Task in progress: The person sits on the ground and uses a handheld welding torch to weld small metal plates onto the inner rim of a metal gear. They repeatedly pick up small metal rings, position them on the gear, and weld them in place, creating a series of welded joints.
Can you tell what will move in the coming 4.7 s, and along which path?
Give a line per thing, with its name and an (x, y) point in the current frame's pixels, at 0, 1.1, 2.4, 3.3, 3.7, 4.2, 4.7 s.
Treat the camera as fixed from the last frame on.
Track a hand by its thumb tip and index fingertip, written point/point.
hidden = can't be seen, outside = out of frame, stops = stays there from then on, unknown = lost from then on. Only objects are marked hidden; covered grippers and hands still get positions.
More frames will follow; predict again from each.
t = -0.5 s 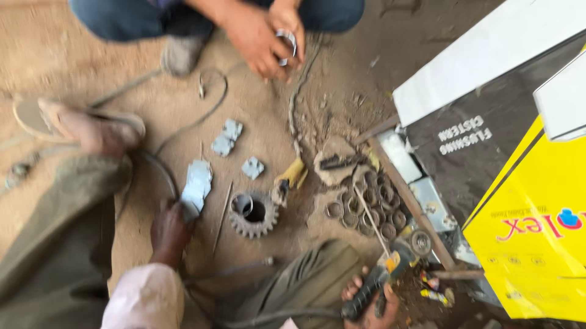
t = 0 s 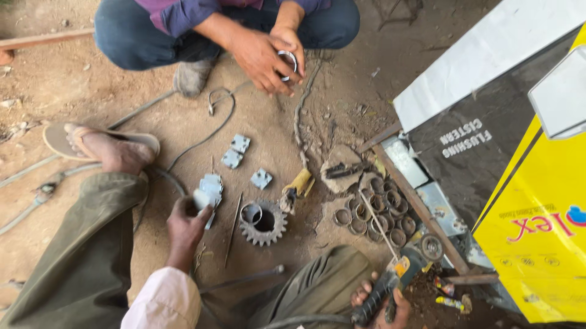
small square metal plate: (202, 198) (248, 212) (248, 208) stops
small metal hammer: (249, 277) (249, 277) (249, 277) (249, 277) (249, 277) (250, 290) (247, 250)
left hand: (211, 206)/(195, 198) (253, 223)/(243, 204) (254, 224)/(239, 196) (252, 225)/(239, 207) (248, 261)/(240, 243) (242, 288)/(244, 283) (243, 259)/(246, 251)
right hand: (400, 292)/(374, 274) (397, 285)/(372, 270) (399, 286)/(374, 274) (398, 285)/(373, 273) (399, 284)/(373, 274) stops

